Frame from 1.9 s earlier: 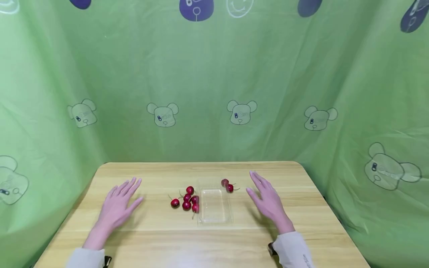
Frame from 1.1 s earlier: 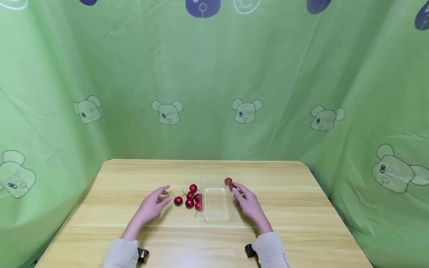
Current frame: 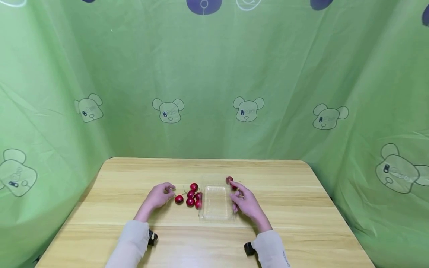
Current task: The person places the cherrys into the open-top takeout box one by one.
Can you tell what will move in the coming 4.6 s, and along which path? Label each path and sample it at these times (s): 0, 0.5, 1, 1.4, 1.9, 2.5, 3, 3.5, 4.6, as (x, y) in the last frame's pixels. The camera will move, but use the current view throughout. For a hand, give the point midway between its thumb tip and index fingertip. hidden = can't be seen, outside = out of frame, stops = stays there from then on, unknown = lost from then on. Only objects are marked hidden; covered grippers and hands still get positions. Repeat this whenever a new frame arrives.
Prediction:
left hand: (186, 190) (186, 192) (186, 192) (185, 191) (184, 192) (184, 192) (185, 192) (185, 189) (190, 182)

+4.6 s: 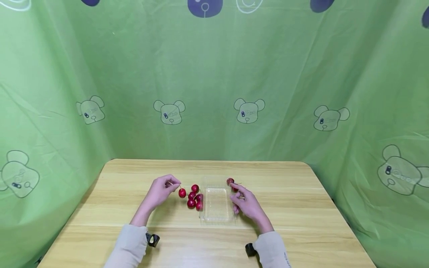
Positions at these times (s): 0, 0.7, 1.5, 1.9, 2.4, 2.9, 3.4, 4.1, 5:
red cherry: (182, 193) (187, 188) (197, 186) (202, 185) (207, 185) stops
left hand: (191, 184) (195, 179) (205, 177) (210, 176) (215, 176) (218, 177) stops

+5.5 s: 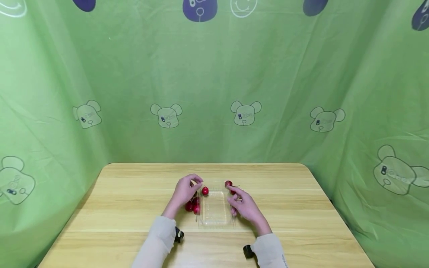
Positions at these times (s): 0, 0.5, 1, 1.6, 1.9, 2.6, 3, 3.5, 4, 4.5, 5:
left hand: (213, 182) (201, 189) (191, 190) (195, 189) (194, 190) (194, 191) (193, 192) (193, 192) (193, 190) (194, 187) (196, 185)

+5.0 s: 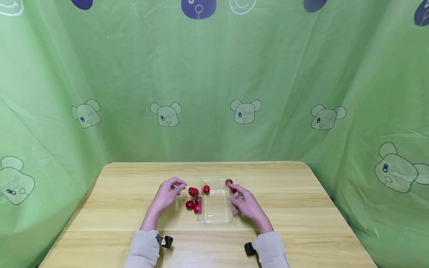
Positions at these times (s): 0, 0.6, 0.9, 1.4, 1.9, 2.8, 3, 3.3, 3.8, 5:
red cherry: (192, 191) (196, 190) (197, 189) (200, 190) (203, 191) (204, 192) stops
left hand: (196, 184) (199, 183) (201, 183) (205, 184) (208, 185) (210, 186) stops

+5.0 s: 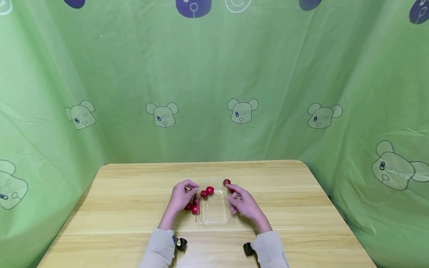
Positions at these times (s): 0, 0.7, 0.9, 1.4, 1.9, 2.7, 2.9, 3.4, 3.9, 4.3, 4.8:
red cherry: (188, 206) (188, 206) (188, 206) (188, 206) (188, 206) (188, 206) (187, 206) (187, 208) (186, 209) (183, 208) (178, 202)
left hand: (208, 187) (208, 188) (208, 188) (203, 187) (197, 191) (198, 197) (200, 197) (201, 200) (200, 200) (196, 199) (190, 194)

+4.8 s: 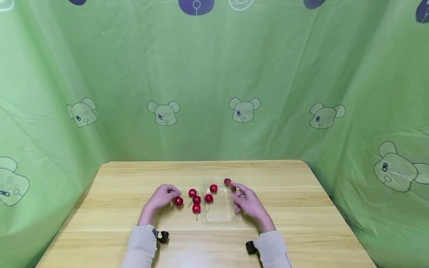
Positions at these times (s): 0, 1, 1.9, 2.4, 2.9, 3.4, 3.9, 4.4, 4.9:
red cherry: (179, 201) (180, 195) (183, 189) (187, 188) (190, 189) (195, 191) (198, 192) (202, 194) (206, 196)
left hand: (191, 193) (189, 188) (190, 183) (194, 183) (197, 184) (202, 186) (206, 187) (211, 189) (214, 191)

